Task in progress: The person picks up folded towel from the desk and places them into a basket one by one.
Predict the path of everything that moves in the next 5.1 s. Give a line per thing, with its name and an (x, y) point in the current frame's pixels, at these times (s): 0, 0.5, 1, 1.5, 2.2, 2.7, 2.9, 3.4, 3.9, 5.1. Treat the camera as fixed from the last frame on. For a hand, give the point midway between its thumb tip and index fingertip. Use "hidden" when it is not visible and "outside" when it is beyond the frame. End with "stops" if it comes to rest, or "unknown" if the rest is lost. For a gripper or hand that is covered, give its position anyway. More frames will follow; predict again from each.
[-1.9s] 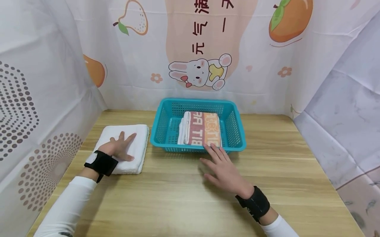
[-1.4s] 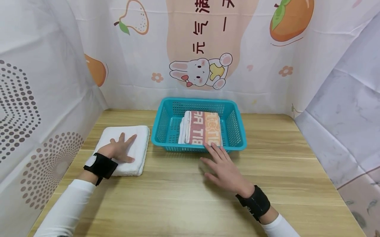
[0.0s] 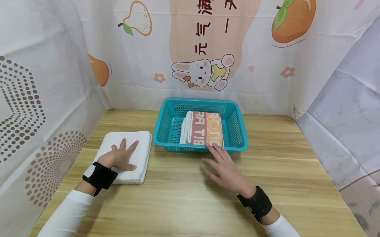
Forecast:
folded white towel: (123, 156) (122, 159) (122, 161) (123, 162) (123, 162) (123, 166) (124, 167) (125, 173) (128, 179) (132, 182)
left hand: (138, 156) (138, 158) (138, 161) (138, 161) (121, 148) (122, 152) (123, 153) (125, 158) (129, 163) (133, 166)

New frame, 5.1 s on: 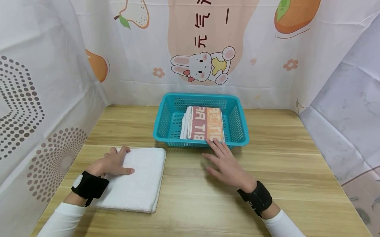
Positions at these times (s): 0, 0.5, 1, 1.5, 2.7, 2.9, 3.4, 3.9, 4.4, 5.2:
folded white towel: (132, 178) (135, 179) (138, 181) (142, 183) (150, 186) (152, 186) (156, 187) (160, 187) (168, 189) (171, 190)
left hand: (134, 162) (137, 163) (140, 164) (144, 166) (151, 168) (153, 168) (158, 168) (161, 167) (164, 168) (158, 168)
right hand: (209, 163) (209, 162) (209, 162) (209, 162) (210, 165) (209, 168) (209, 171) (212, 173) (210, 175) (206, 174)

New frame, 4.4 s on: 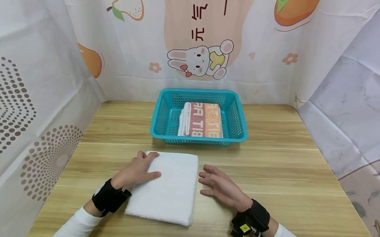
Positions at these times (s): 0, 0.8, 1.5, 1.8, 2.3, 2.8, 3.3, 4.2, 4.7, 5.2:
folded white towel: (166, 187) (169, 187) (174, 190) (180, 190) (185, 192) (185, 192) (187, 195) (191, 199) (195, 196) (197, 178)
left hand: (162, 165) (155, 165) (163, 166) (167, 170) (172, 177) (174, 179) (176, 183) (178, 191) (180, 188) (181, 170)
right hand: (208, 172) (204, 171) (206, 171) (207, 170) (212, 169) (209, 169) (205, 183) (209, 187) (213, 183) (217, 167)

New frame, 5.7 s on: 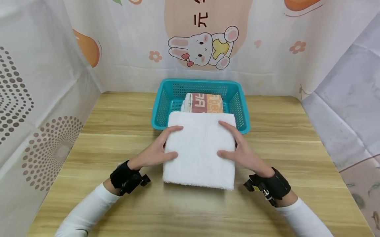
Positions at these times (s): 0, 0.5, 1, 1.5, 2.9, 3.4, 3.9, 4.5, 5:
folded white towel: (200, 149) (200, 141) (202, 133) (206, 118) (205, 105) (204, 104) (203, 105) stops
left hand: (184, 141) (185, 133) (187, 124) (193, 111) (193, 99) (191, 104) (191, 107) (192, 110) (192, 111)
right hand: (221, 139) (222, 130) (225, 120) (229, 106) (225, 98) (225, 102) (223, 106) (221, 110) (221, 112)

